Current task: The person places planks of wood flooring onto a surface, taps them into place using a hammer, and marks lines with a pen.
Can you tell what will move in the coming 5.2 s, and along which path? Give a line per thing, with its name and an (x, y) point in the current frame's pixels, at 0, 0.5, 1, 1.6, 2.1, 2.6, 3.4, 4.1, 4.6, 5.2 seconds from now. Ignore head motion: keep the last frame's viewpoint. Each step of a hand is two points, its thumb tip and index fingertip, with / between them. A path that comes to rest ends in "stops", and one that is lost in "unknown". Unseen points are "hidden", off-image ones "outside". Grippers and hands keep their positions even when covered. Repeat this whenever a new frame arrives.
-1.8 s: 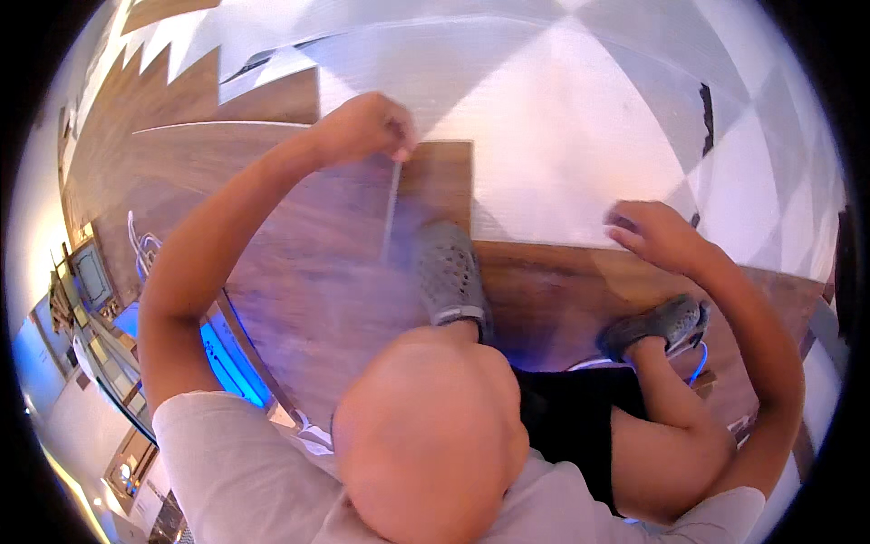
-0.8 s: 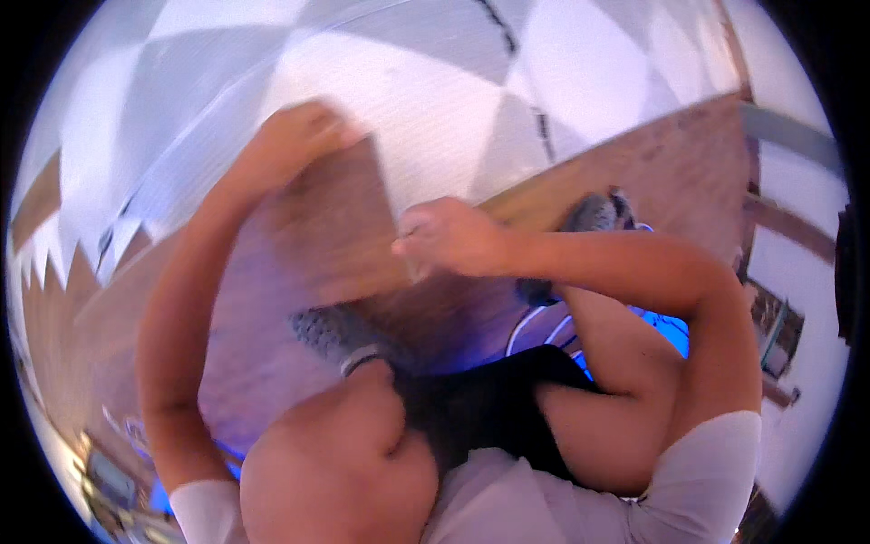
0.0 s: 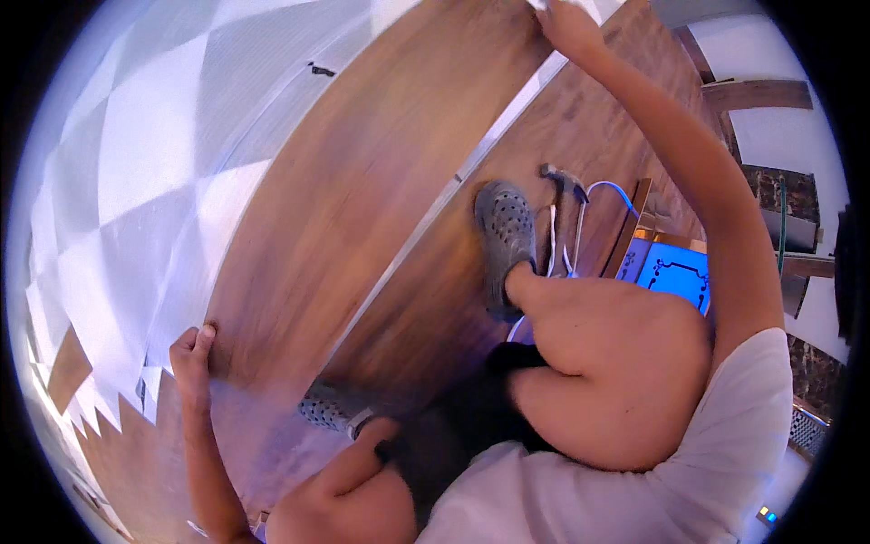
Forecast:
wood flooring plank: (347, 190) (396, 123) (391, 197) (381, 201) (378, 209) (378, 212) (372, 214) (376, 219) (369, 201) (377, 182)
left hand: (211, 324)/(203, 355) (314, 96)/(291, 130) (309, 279)/(274, 297) (309, 312)/(289, 335) (307, 307)/(288, 336) (311, 311)/(292, 341) (317, 313)/(297, 342) (313, 316)/(294, 345) (303, 319)/(286, 349) (350, 220)/(312, 201)
right hand: (539, 11)/(545, 12) (313, 84)/(328, 81) (437, 43)/(462, 51) (404, 62)/(436, 60) (401, 56)/(438, 56) (413, 49)/(448, 46) (423, 53)/(449, 50) (413, 82)/(424, 81) (436, 107)/(421, 80) (430, 110)/(418, 82)

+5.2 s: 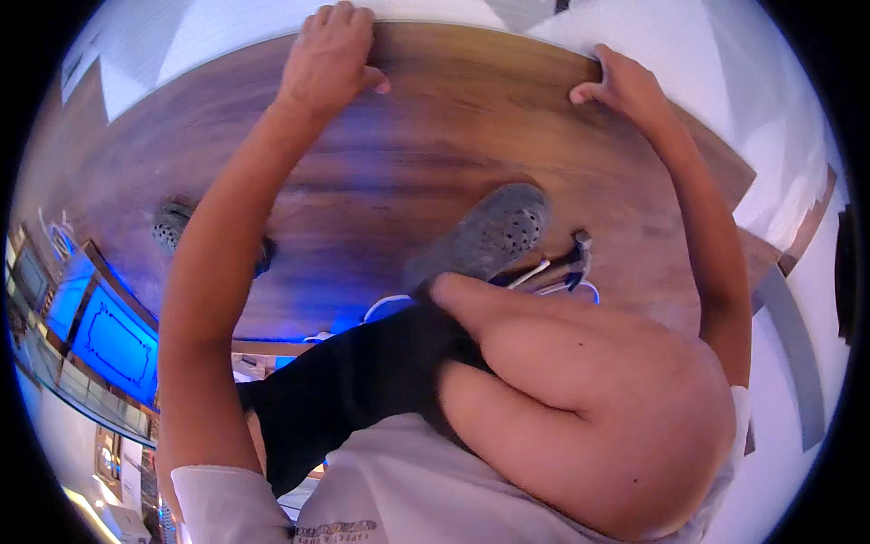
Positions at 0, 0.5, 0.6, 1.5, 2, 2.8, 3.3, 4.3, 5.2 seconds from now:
wood flooring plank: (449, 75) (465, 85) (470, 77) (439, 95) (364, 110) (316, 120) (402, 97) (601, 136) (588, 130)
claw hammer: (560, 262) (560, 262) (560, 262) (576, 271) (664, 91) outside outside (605, 244) (605, 244)
left hand: (380, 74)/(371, 19) (345, 88)/(353, 23) (347, 82)/(359, 20) (367, 92)/(363, 37) (387, 60)/(385, 31) (393, 42)/(384, 29) (353, 100)/(349, 50) (572, 120)/(588, 72) (577, 125)/(595, 72)
right hand: (575, 92)/(602, 64) (561, 96)/(580, 64) (566, 89)/(585, 62) (562, 261)/(570, 274) (649, 76)/(653, 55) outside (522, 6)/outside (705, 179)/(727, 161) (699, 169)/(721, 138)

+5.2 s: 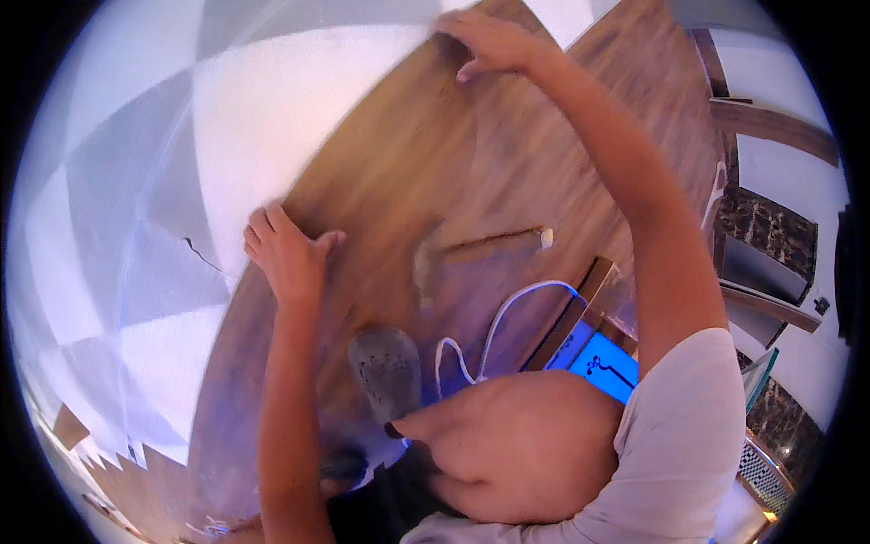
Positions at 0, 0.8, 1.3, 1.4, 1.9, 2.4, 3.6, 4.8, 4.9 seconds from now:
wood flooring plank: (319, 245) (320, 228) (376, 171) (388, 156) (392, 142) (371, 163) (274, 362) stops
left hand: (329, 232)/(279, 205) (338, 239)/(285, 203) (403, 105)/(369, 82) (404, 97)/(374, 82) (407, 96)/(376, 82) (406, 111)/(376, 72) (415, 123)/(397, 93) (193, 446)/(183, 446) (182, 447)/(174, 452)
right hand: (464, 71)/(435, 23) (496, 64)/(462, 15) (527, 110)/(538, 82) (523, 111)/(535, 82) (522, 110)/(534, 80) (523, 108)/(525, 82) (419, 93)/(430, 58) (400, 210)/(403, 169) (338, 196)/(346, 142)

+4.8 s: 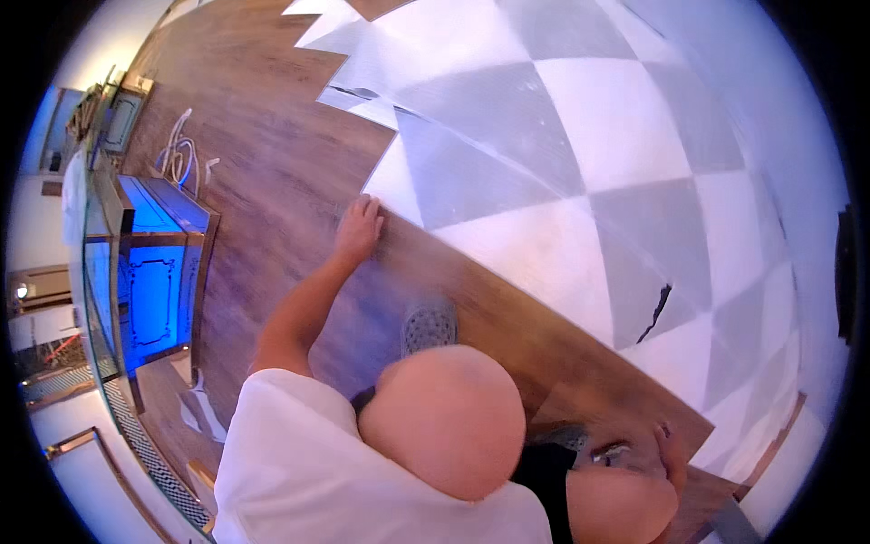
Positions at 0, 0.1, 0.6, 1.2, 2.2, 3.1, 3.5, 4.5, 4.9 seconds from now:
wood flooring plank: (378, 5) (378, 5) (378, 5) (378, 5) outside (439, 30) (566, 128) (521, 235) (514, 229)
left hand: (381, 220)/(377, 202) (370, 197)/(359, 179) (362, 123)/(345, 109) (373, 120)/(362, 103) (377, 132)/(370, 119) (365, 128)/(358, 111) (371, 91)/(385, 88) (412, 202)/(423, 210) (410, 206)/(419, 213)
right hand: (657, 428)/(664, 420) (688, 418)/(694, 409) (570, 217)/(573, 204) (407, 25)/(413, 25) (432, 1)/(441, 4) (509, 49)/(530, 70) (686, 229)/(693, 259) (667, 283)/(676, 298) (662, 278)/(672, 294)

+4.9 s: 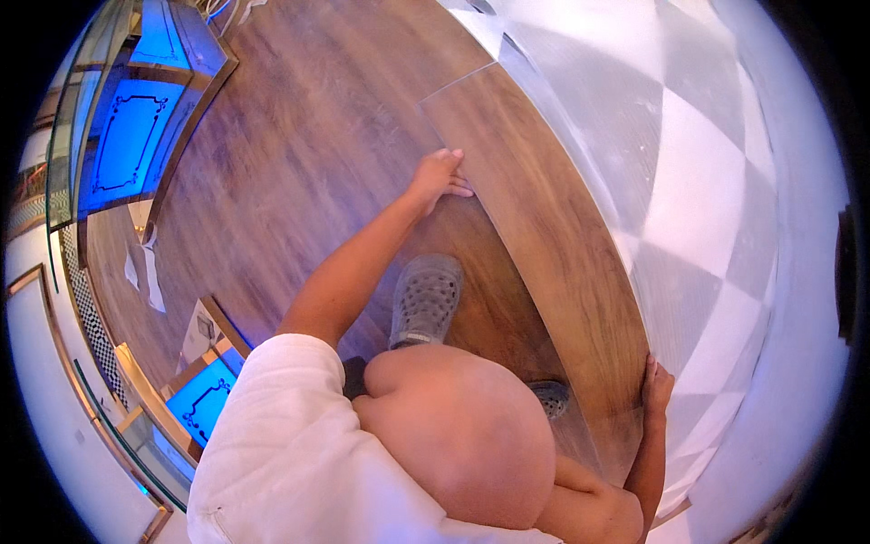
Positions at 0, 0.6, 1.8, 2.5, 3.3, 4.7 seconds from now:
wood flooring plank: (564, 245) (560, 237) (554, 230) (566, 263) (595, 285) (586, 287)
claw hammer: (546, 463) (546, 463) (546, 463) (546, 463) (546, 463) (597, 468)
left hand: (461, 150)/(466, 163) (458, 150)/(460, 166) (461, 154)/(447, 175) (460, 148)/(442, 166) (551, 216)/(593, 202) (547, 220)/(582, 207)
right hand: (651, 357)/(650, 372) (661, 356)/(659, 372) (648, 345)/(647, 366) (623, 337)/(633, 345) (610, 349)/(634, 341) (567, 480)/(570, 489)

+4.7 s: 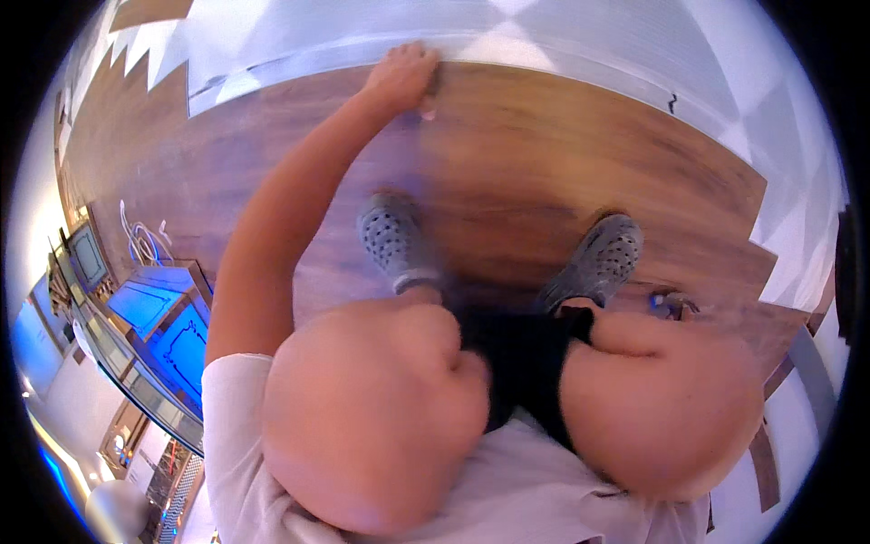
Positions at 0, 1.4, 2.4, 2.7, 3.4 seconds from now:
wood flooring plank: (496, 116) (443, 115) (514, 132) (555, 128) (603, 132)
claw hammer: (676, 303) (386, 7) (663, 251) (667, 259) (677, 267)
left hand: (423, 105)/(429, 63) (465, 73)/(462, 61) (394, 87)/(388, 71) (483, 96)/(505, 69) (595, 142)/(604, 96)
right hand: (676, 323)/(685, 333) (398, 8)/outside (656, 265)/(668, 257) (667, 241)/(674, 232) (701, 168)/(716, 142)

